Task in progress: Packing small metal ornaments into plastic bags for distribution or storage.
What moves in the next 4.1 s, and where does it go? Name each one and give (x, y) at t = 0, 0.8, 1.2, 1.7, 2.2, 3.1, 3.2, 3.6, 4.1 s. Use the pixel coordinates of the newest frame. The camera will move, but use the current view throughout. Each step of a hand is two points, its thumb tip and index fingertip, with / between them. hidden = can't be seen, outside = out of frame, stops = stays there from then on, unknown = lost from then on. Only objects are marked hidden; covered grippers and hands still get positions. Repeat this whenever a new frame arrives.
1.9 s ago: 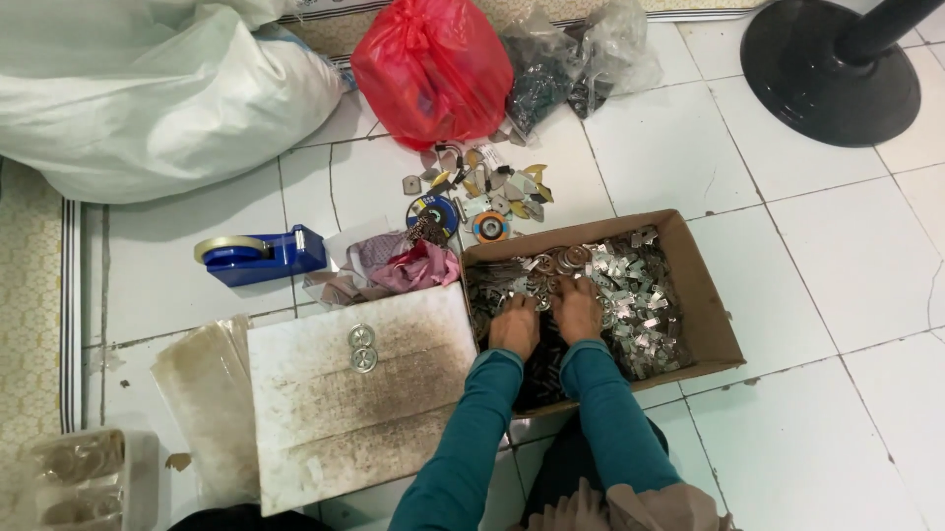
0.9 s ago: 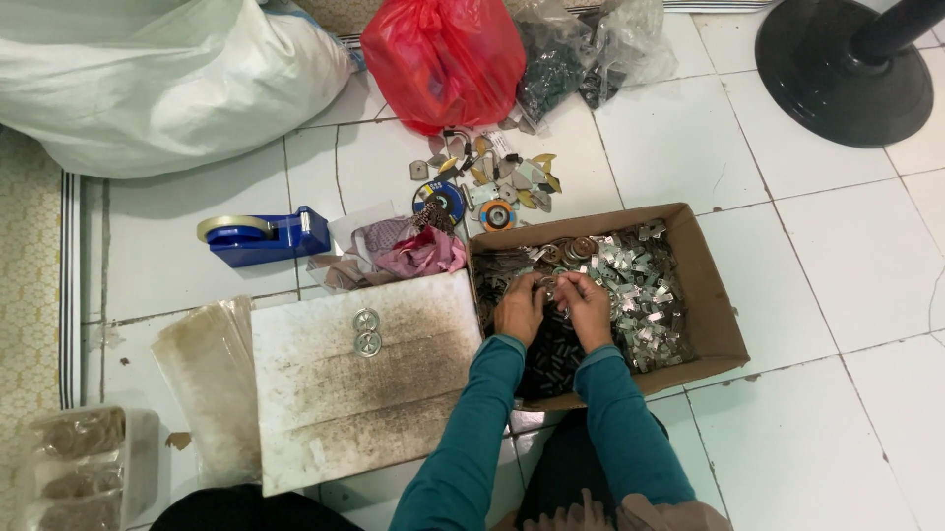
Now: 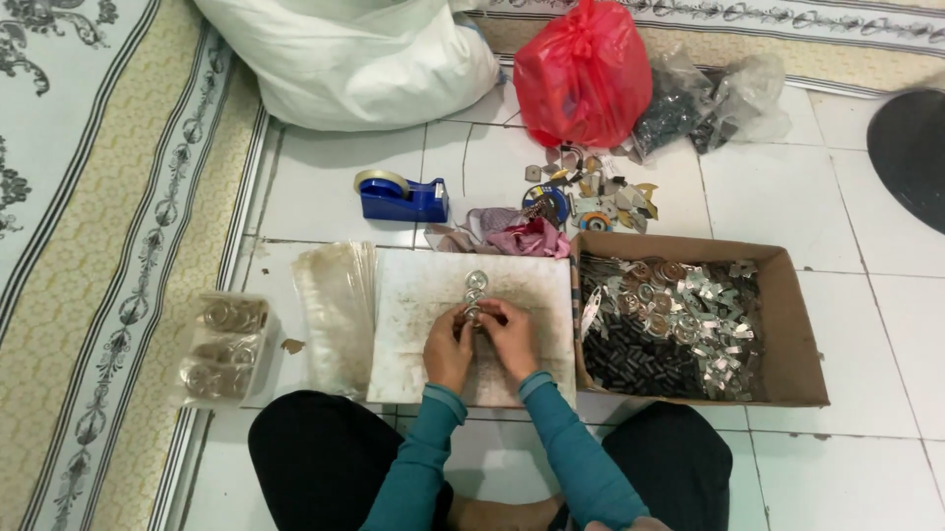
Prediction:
round silver ornament: hidden hidden hidden hidden (648, 302) (475, 325) stops
left hand: (470, 324)/(464, 307) (503, 297)/(504, 280) (634, 311)/(639, 302) (612, 311)/(616, 301) (639, 300)/(643, 295) (466, 337)/(468, 334) (468, 338)/(470, 335) (466, 339)/(468, 334) (566, 305)/(578, 297)
right hand: (475, 316)/(476, 300) (533, 287)/(535, 279) (666, 301)/(666, 294) (627, 315)/(628, 302) (659, 296)/(655, 291) (480, 325)/(479, 311) (480, 324)/(480, 310) (477, 323)/(478, 316) (635, 293)/(635, 285)

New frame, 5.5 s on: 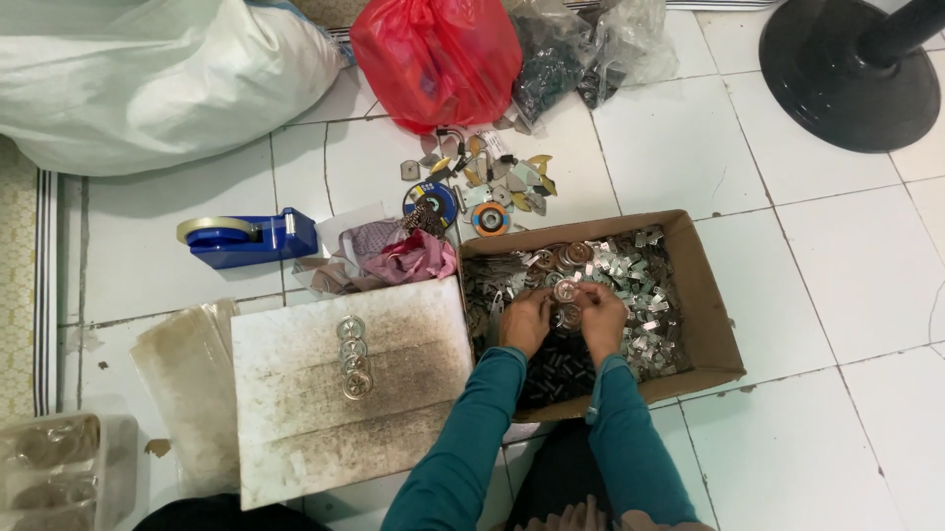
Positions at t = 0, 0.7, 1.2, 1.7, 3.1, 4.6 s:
round copper-toned ornament: (565, 292) (561, 294) (389, 308) (346, 305) (342, 314) (342, 314)
round copper-toned ornament: hidden hidden hidden hidden (567, 311) (362, 315)
left hand: (547, 301)/(550, 291) (558, 296)/(553, 293) (377, 316)/(368, 320) (335, 310)/(323, 311) (559, 318)/(564, 302) (363, 327)/(353, 316)
right hand: (575, 292)/(576, 287) (571, 287)/(575, 283) (399, 304)/(403, 299) (350, 302)/(361, 298) (572, 311)/(575, 306) (368, 318)/(361, 303)

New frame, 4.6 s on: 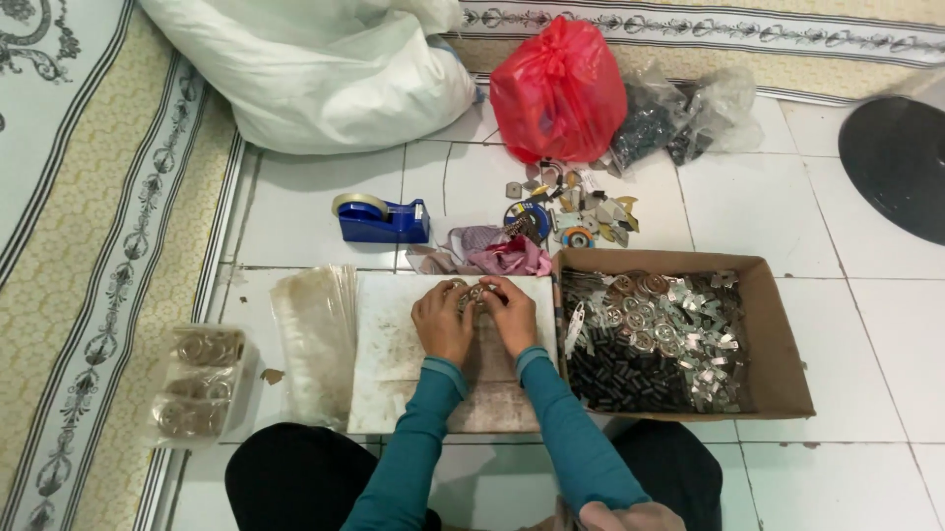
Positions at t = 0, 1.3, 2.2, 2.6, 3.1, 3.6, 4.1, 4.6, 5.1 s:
round silver ornament: hidden (627, 322) (488, 299) (473, 304) (467, 313) stops
round silver ornament: hidden hidden hidden hidden hidden (640, 341) (648, 317) (511, 324) (473, 328)
left hand: (472, 303)/(466, 292) (614, 333)/(612, 323) (482, 312)/(476, 289) (463, 324)/(461, 306) (610, 324)/(622, 314) (629, 352)/(626, 340) (630, 324)/(632, 311) (500, 332)/(499, 317) (452, 336)/(449, 312)
right hand: (481, 295)/(479, 280) (627, 328)/(638, 318) (493, 300)/(496, 288) (474, 308)/(477, 295) (642, 302)/(643, 296) (642, 351)/(649, 336) (658, 320)/(661, 317) (517, 318)/(520, 310) (479, 318)/(481, 313)

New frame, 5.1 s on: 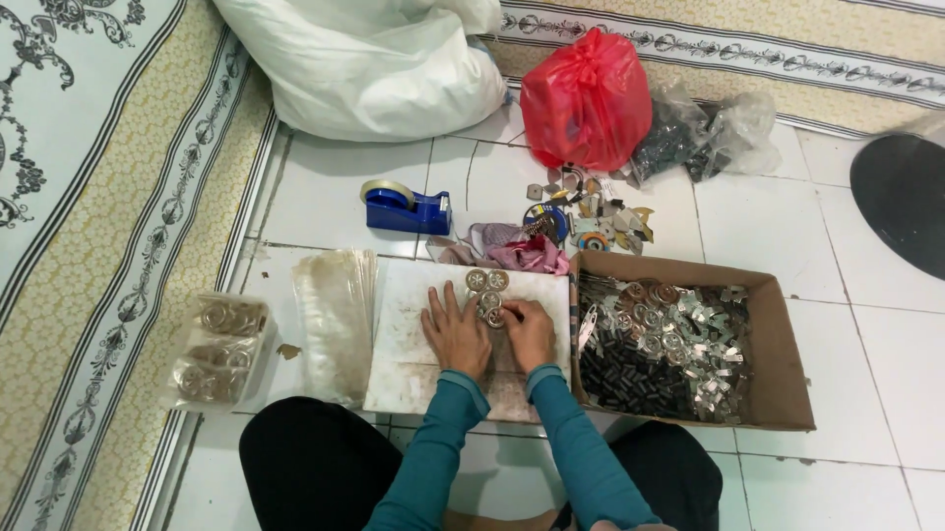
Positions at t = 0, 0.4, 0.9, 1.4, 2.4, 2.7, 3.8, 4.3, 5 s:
left hand: (478, 322)/(476, 299) (504, 312)/(505, 291) (632, 348)/(635, 338) (635, 345)/(634, 337) (476, 344)/(477, 323) (491, 333)/(491, 315) (608, 337)/(610, 326) (608, 336)/(611, 325) (613, 331)/(617, 313)
right hand: (502, 308)/(504, 304) (551, 305)/(551, 298) (651, 350)/(658, 340) (650, 352)/(657, 339) (489, 332)/(496, 320) (498, 328)/(504, 313) (623, 330)/(632, 317) (623, 329)/(627, 319) (630, 332)/(632, 329)

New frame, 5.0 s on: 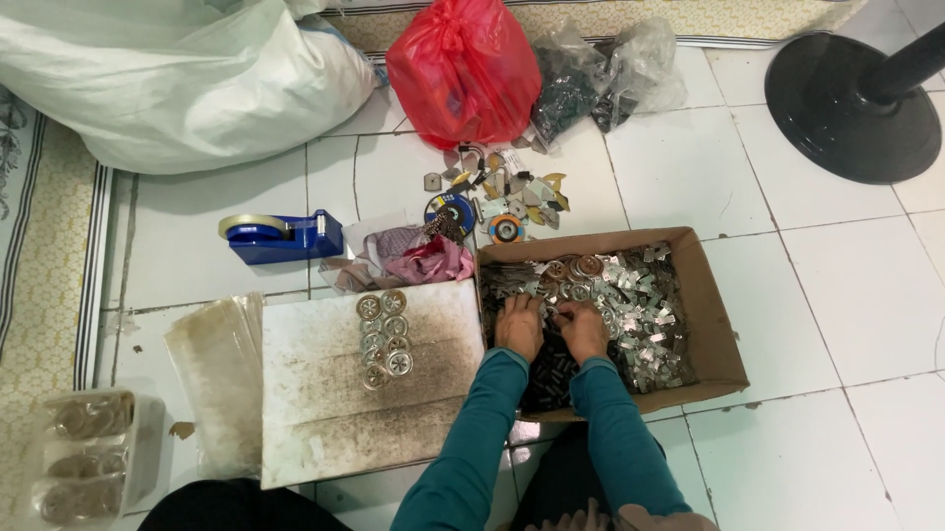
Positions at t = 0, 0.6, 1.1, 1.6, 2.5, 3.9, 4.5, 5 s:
clear plastic bag: (217, 383) (217, 383) (217, 383) (217, 383) (217, 383) (207, 428) (314, 426) (319, 428)
round silver ornament: (560, 317) (555, 306) (414, 378) (401, 376) (394, 382) stops
left hand: (538, 320)/(540, 300) (545, 301)/(547, 294) (404, 388)/(399, 381) (382, 401)/(380, 391) (328, 435)/(334, 419) (203, 447)/(203, 460) (296, 468)/(299, 469) (353, 515)/(358, 499)
right hand: (558, 315)/(561, 310) (564, 301)/(566, 295) (422, 368)/(426, 359) (412, 367)/(420, 363) (420, 384)/(421, 372) (413, 436)/(413, 416) (379, 494)/(379, 494) (392, 467)/(395, 470)

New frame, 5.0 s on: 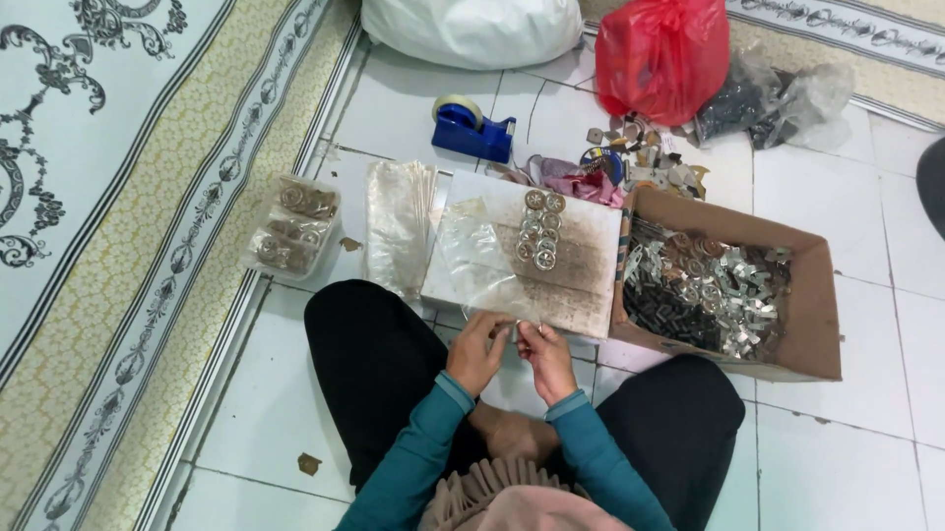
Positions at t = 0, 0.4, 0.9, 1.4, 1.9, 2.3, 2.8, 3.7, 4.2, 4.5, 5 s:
clear plastic bag: (480, 268) (484, 274) (495, 324) (495, 283) (477, 256) (479, 246) (472, 234) (526, 283) (538, 256) (541, 253) (534, 242)
round silver ornament: (545, 260) (545, 260) (545, 260) (545, 260) (545, 260) (545, 260) (543, 259) (547, 260) (550, 213) hidden hidden
left hand: (504, 328)/(510, 319) (498, 341)/(501, 330) (485, 291)/(490, 280) (476, 245)/(454, 207) (509, 321)/(499, 305) (499, 306)/(493, 307) (490, 291)/(489, 284) (512, 268)/(521, 259) (534, 225)/(549, 209) (513, 230)/(539, 229) (489, 199)/(520, 189)
right hand: (520, 324)/(520, 328) (530, 323)/(527, 325) (523, 345)/(529, 339) (516, 312)/(525, 294) (506, 289)/(517, 272) (519, 291)/(530, 267) (539, 264)/(552, 242) (545, 278)/(548, 268) (567, 225)/(556, 223) (558, 210)/(558, 200) (575, 204)/(574, 192)

